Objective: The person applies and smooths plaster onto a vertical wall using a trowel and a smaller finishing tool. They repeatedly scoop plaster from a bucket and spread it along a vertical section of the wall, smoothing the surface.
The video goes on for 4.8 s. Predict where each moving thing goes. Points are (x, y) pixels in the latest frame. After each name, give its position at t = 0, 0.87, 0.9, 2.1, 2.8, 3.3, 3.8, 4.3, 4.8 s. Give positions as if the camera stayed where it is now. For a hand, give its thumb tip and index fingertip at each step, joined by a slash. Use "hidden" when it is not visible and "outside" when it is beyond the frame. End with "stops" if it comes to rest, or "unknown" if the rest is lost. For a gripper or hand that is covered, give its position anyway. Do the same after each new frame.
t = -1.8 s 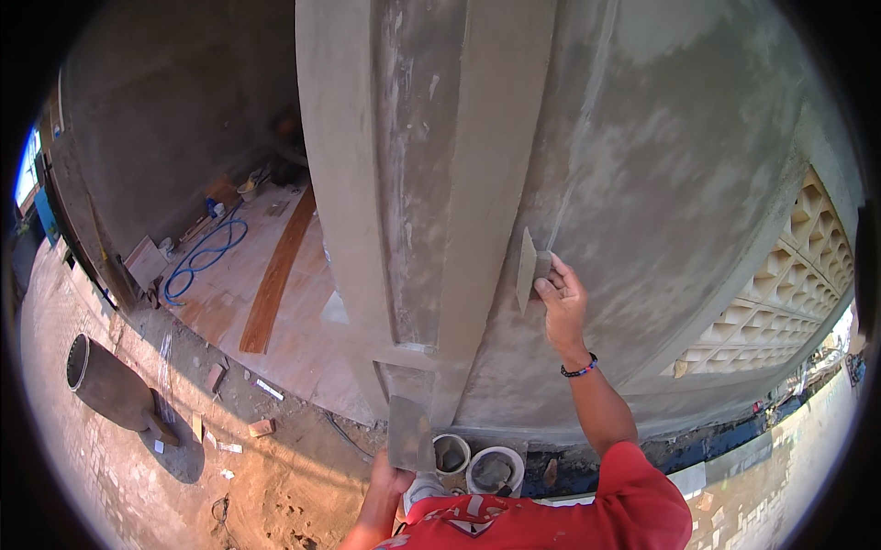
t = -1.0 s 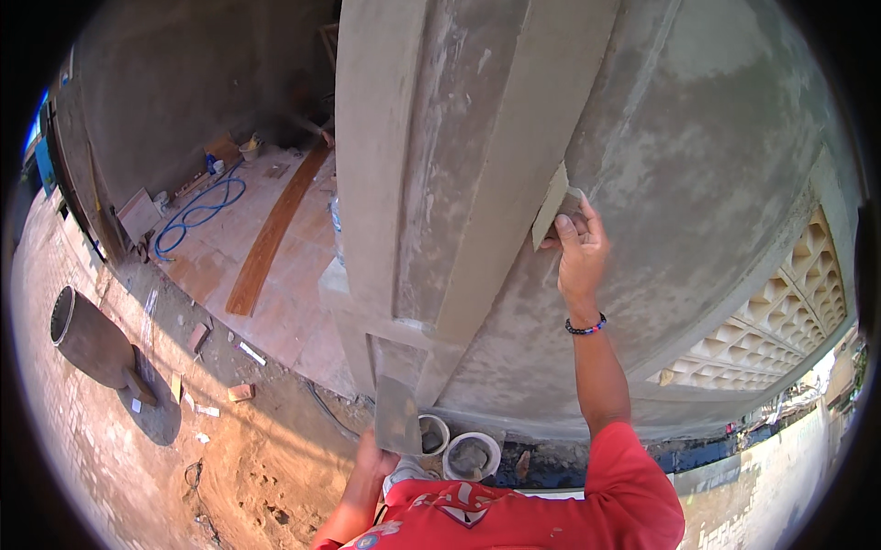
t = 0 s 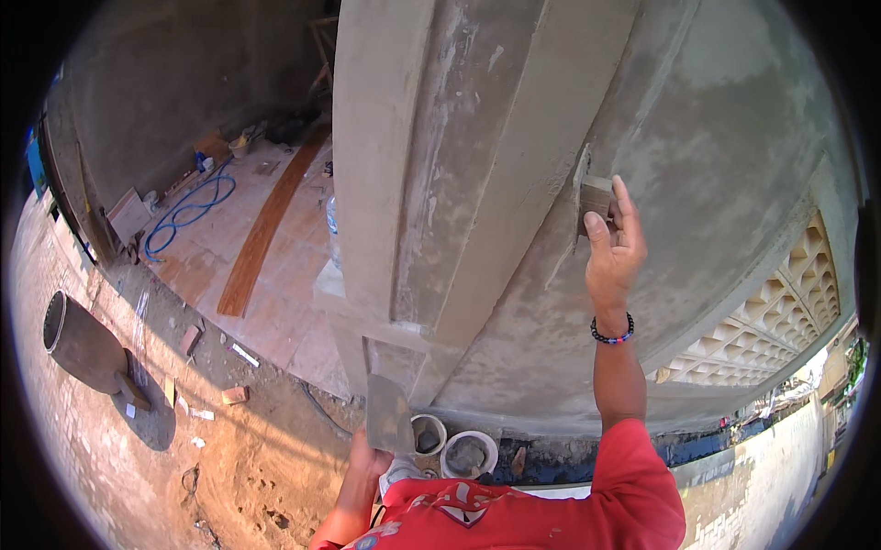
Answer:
small finishing float with block handle: (589, 197) (596, 167) (588, 162) (484, 324) (542, 231) (520, 316) (606, 114) (566, 232) (552, 220)
large rectangular steel trowel: (388, 414) (397, 404) (398, 404) (379, 429) (394, 437) (393, 435) (396, 429) (384, 422) (393, 422)
left hand: (378, 417)/(388, 408) (382, 406)/(394, 398) (382, 406)/(394, 398) (364, 431)/(377, 421) (382, 443)/(393, 433) (378, 437)/(392, 427) (383, 432)/(395, 423) (373, 425)/(382, 416) (380, 425)/(391, 418)
right hand: (584, 215)/(604, 182) (609, 190)/(617, 156) (603, 193)/(608, 160) (506, 330)/(502, 305) (547, 245)/(558, 218) (522, 328)/(526, 308) (617, 147)/(627, 117) (573, 243)/(584, 212) (556, 234)/(572, 208)

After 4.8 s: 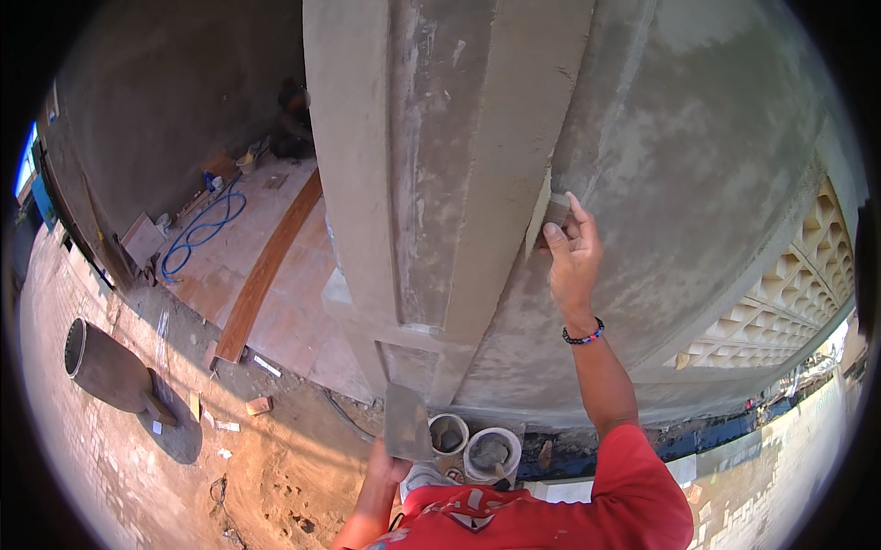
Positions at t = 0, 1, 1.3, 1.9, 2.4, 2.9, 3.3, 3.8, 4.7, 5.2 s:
small finishing float with block handle: (546, 210) (494, 296) (599, 153) (566, 167) (622, 60) (521, 209) (539, 127) (569, 229) (499, 348) (493, 281)
large rectangular steel trowel: (407, 422) (409, 415) (407, 415) (414, 411) (411, 410) (407, 410) (411, 417) (390, 419) (392, 434) (376, 445)
left hand: (394, 426)/(405, 419) (398, 421)/(408, 413) (394, 419)/(403, 411) (404, 414)/(412, 406) (402, 412)/(411, 403) (396, 413)/(407, 403) (399, 422)/(408, 412) (375, 424)/(388, 413) (375, 435)/(390, 427) (360, 445)/(374, 436)
right hand: (551, 224)/(567, 195) (518, 304)/(503, 283) (607, 168)/(608, 138) (573, 176)/(581, 152) (644, 81)/(648, 48) (561, 212)/(538, 190) (568, 150)/(553, 120) (572, 241)/(583, 207) (500, 360)/(510, 341) (485, 298)/(507, 290)

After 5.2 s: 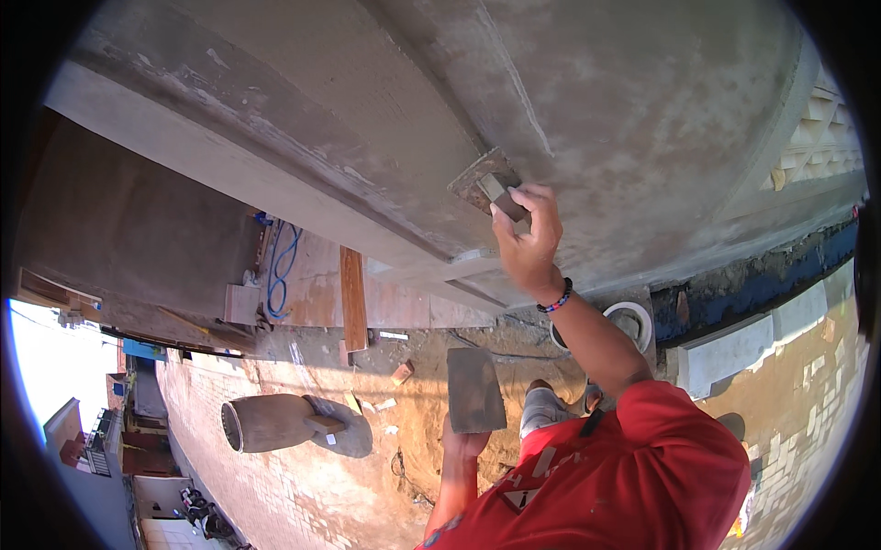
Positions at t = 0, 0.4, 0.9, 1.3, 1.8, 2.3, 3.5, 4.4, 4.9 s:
small finishing float with block handle: (493, 188) (465, 230) (502, 208) (473, 101) (549, 211) (536, 194) (520, 170) (512, 153) (572, 259)
large rectangular steel trowel: (475, 390) (456, 389) (456, 376) (455, 369) (446, 370) (476, 376) (451, 372) (478, 389) (484, 394)
left hand: (460, 396)/(470, 381) (442, 396)/(452, 382) (442, 382)/(454, 371) (440, 376)/(451, 366) (434, 376)/(445, 363) (462, 385)/(474, 372) (436, 379)/(448, 369) (463, 398)/(475, 386) (471, 402)/(484, 390)
right hand: (496, 210)/(511, 192) (490, 235)/(479, 221) (526, 224)/(505, 213) (517, 137)/(487, 118) (553, 227)/(557, 198) (544, 208)/(549, 180) (536, 196)/(524, 168) (522, 166)/(523, 126) (577, 265)/(577, 238)

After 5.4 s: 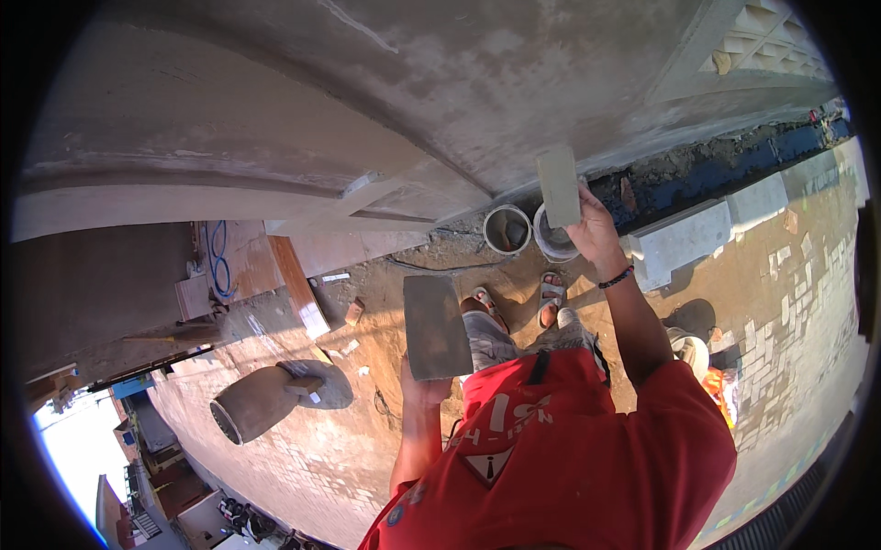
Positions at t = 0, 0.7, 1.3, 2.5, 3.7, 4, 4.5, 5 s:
small finishing float with block handle: (559, 187) (530, 271) (512, 243) (360, 93) (331, 130) (357, 176) (325, 110) (126, 36)
large rectangular steel trowel: (436, 327) (446, 331) (438, 332) (358, 327) (365, 321) (382, 328) (393, 333) (403, 322)
left hand: (421, 341)/(432, 326) (445, 343)/(450, 336) (422, 323)/(425, 311) (344, 333)/(356, 322) (351, 328)/(363, 316) (368, 337)/(378, 322) (380, 342)/(388, 324) (391, 335)/(399, 318)
right hand: (576, 200)/(565, 180) (531, 268)/(534, 260) (509, 228)/(512, 227) (359, 123)/(373, 93) (367, 115)/(331, 93) (395, 172)/(358, 160) (367, 115)/(319, 113) outside/(115, 30)

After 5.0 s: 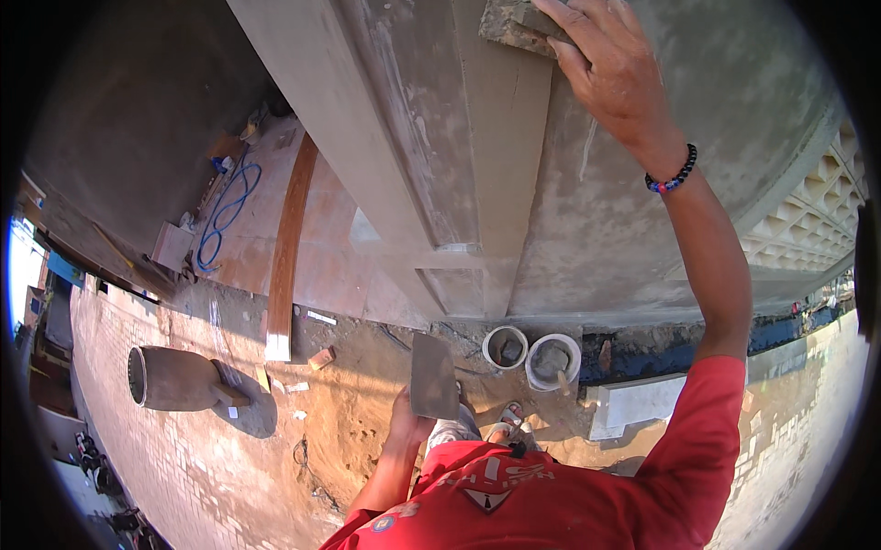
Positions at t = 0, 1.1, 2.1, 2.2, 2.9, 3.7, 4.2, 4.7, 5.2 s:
small finishing float with block handle: (520, 25) (507, 106) (590, 116) (615, 86) (577, 164) outside (587, 99) (432, 115) (585, 61)
large rectangular steel trowel: (434, 377) (451, 369) (429, 371) (429, 372) (447, 359) (417, 312) (411, 310) (402, 313) (391, 314)
left hand: (418, 384)/(431, 373) (438, 371)/(448, 360) (417, 380)/(426, 368) (417, 380)/(426, 368) (432, 363)/(445, 353) (402, 315)/(414, 305) (397, 311)/(410, 302) (385, 314)/(400, 305) (373, 317)/(387, 309)
right hand: (565, 59)/(539, 20) (540, 129)/(516, 103) (598, 124)/(607, 82) (608, 98)/(616, 58) (581, 170)/(590, 140) outside (574, 125)/(600, 106) (458, 129)/(475, 101) (588, 64)/(603, 45)

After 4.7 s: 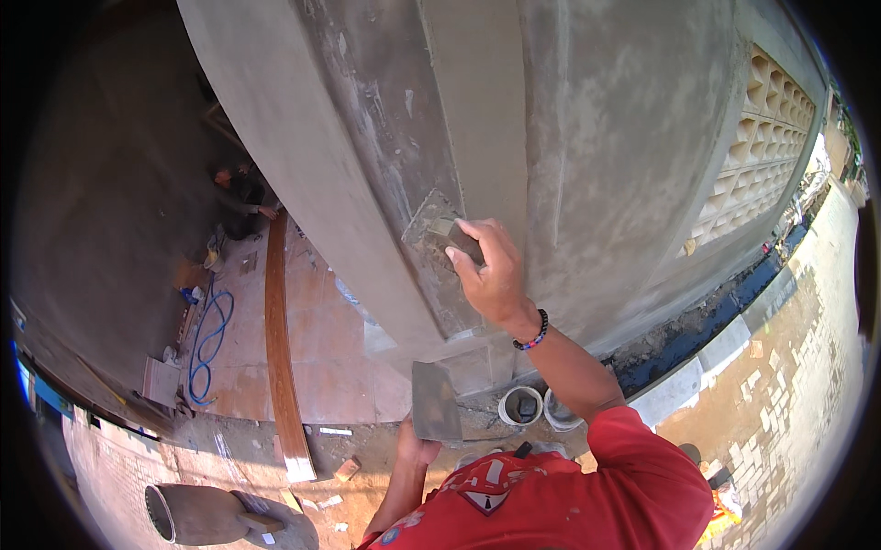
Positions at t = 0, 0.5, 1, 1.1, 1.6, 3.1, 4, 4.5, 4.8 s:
small finishing float with block handle: (440, 234) (542, 154) (561, 210) (556, 165) (459, 206) (537, 79) (551, 22) (469, 85) outside
large rectangular steel trowel: (435, 401) (424, 406) (422, 401) (421, 400) (413, 408) (425, 405) (427, 402) stops
left hand: (421, 407)/(431, 395) (409, 413)/(419, 402) (407, 409)/(417, 397) (406, 407)/(417, 396) (399, 414)/(407, 402) (412, 413)/(420, 400) (414, 407)/(423, 394) unknown
right hand: (464, 240)/(472, 214) (547, 158)/(551, 134) (562, 222)/(571, 212) (557, 178)/(573, 169) (489, 201)/(489, 173) (546, 77)/(544, 56) (563, 25)/(567, 8) (502, 99)/(499, 59) outside

